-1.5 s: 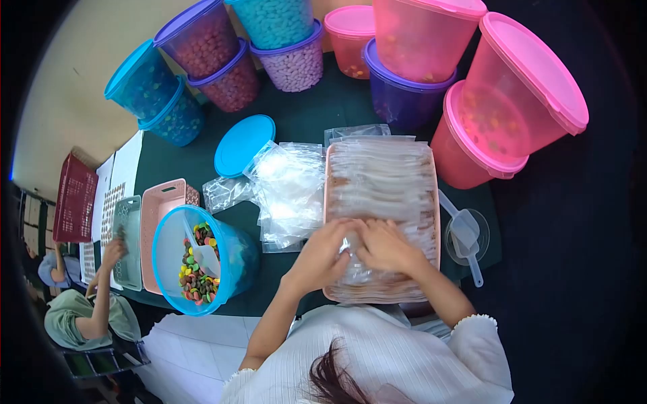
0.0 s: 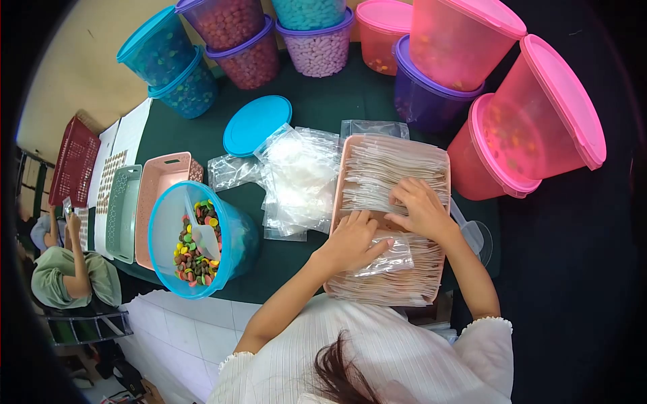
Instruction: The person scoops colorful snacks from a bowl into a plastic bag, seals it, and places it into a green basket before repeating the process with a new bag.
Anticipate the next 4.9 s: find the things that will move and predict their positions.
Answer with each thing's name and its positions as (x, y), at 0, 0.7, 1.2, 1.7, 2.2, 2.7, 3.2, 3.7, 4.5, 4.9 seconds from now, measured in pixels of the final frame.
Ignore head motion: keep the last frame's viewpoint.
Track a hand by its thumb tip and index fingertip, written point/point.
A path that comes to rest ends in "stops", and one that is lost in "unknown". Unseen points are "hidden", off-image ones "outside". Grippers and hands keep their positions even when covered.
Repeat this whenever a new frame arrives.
clear plastic zip bag: (382, 255) (354, 240) (233, 313) (156, 335) (130, 316) (115, 275) (114, 252) (109, 267) (110, 278) (119, 261)
left hand: (388, 243)/(375, 224) (240, 266)/(256, 234) (205, 330)/(204, 323) (175, 374)/(169, 374) (160, 354)/(151, 352) (99, 264)/(95, 255) (103, 240)/(97, 238) (103, 244)/(95, 234) (101, 248)/(100, 246) (99, 247)/(110, 249)
right hand: (393, 218)/(393, 198) (409, 219)/(407, 215) (272, 309)/(273, 297) (172, 376)/(165, 361) (155, 340)/(134, 329) (136, 296)/(129, 291) (134, 285)/(127, 275) (122, 303)/(118, 288) (119, 311)/(119, 296) (132, 282)/(136, 259)

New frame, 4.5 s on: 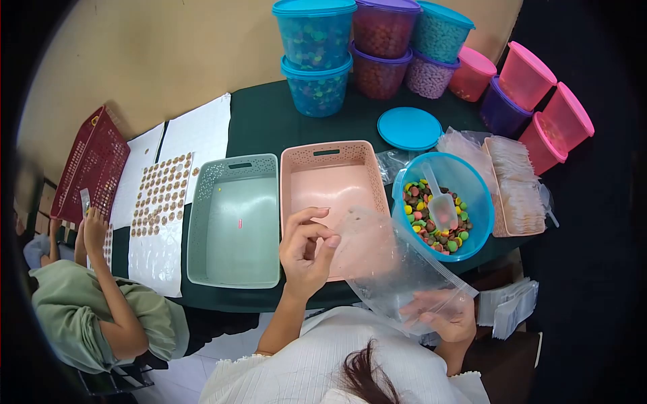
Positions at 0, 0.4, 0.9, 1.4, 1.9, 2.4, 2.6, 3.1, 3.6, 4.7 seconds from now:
clear plastic zip bag: (396, 271) (418, 231) (405, 215) (400, 247) (401, 259) (409, 257) (410, 252) (413, 251) (415, 246) (425, 259)
translucent plastic scoop: (442, 207) (442, 207) (442, 207) (442, 207) (451, 214) (431, 179) (430, 179) (421, 175) (427, 187) (436, 218)
left hand: (335, 236)/(330, 233) (351, 228)/(347, 237) (332, 223)/(324, 216) (411, 277)/(397, 220) (406, 297)/(406, 233) (413, 289)/(411, 233) (417, 281)/(412, 230) (423, 276)/(411, 229) (430, 273)/(413, 227) (453, 265)/(409, 234)
right hand: (422, 316)/(414, 294) (461, 242)/(447, 218) (450, 211)/(435, 190) (439, 215)/(421, 197) (464, 205)/(462, 197) (439, 175)/(441, 172) (442, 175)/(441, 168) (439, 182)/(433, 167) (450, 194)/(437, 175) (448, 213)/(434, 207)

